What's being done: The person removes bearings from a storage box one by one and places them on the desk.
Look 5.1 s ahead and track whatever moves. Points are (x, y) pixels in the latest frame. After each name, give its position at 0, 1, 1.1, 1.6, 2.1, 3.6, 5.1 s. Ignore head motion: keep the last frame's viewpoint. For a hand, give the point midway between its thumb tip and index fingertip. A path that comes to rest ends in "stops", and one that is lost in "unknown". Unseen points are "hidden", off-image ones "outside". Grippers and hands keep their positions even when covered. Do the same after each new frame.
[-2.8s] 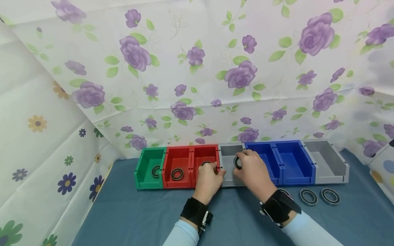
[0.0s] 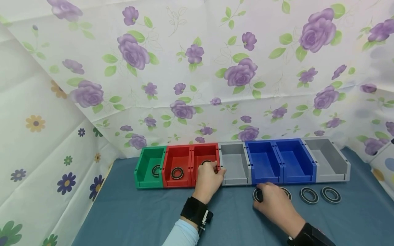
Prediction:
left hand: (220, 164) (220, 164) (220, 164) (220, 164) (220, 164) (211, 161) (211, 169)
right hand: (251, 194) (249, 180) (248, 175) (242, 167) (245, 167) stops

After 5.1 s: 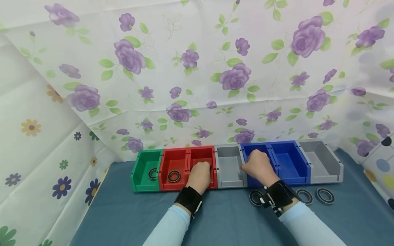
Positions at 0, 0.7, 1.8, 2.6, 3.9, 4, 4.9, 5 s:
black and silver ring bearing: hidden (200, 158) (228, 181) (236, 197) (237, 201) stops
left hand: (207, 171) (205, 157) (230, 179) (235, 196) (234, 198) (233, 195) (186, 159) (182, 158)

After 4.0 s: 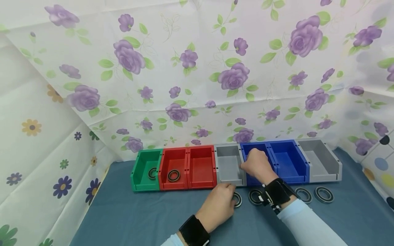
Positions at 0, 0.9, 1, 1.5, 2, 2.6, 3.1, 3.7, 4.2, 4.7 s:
black and silver ring bearing: (174, 176) hidden hidden hidden hidden hidden hidden (180, 170) (176, 162) (182, 164)
left hand: (232, 194) (186, 158) (182, 158) (179, 162) (180, 166) (181, 173) (180, 174) (181, 170) (177, 158) (186, 160)

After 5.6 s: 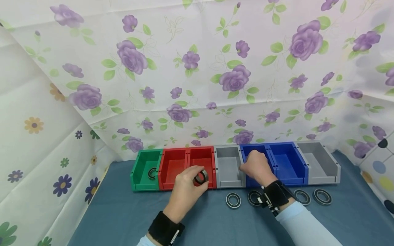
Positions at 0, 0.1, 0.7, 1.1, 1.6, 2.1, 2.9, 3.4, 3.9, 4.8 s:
black and silver ring bearing: (201, 177) (204, 179) (211, 191) (212, 197) (212, 200) stops
left hand: (205, 174) (207, 177) (214, 189) (214, 195) (214, 199) (213, 199) (191, 167) (159, 156) (151, 162) (154, 170)

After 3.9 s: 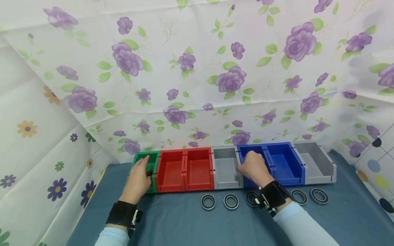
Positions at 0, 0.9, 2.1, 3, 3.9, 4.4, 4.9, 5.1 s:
black and silver ring bearing: (150, 175) hidden (150, 174) (147, 165) (162, 175) (171, 186) (179, 199) (181, 202)
left hand: (148, 164) (151, 172) (150, 172) (150, 162) (166, 172) (175, 183) (183, 195) (184, 199)

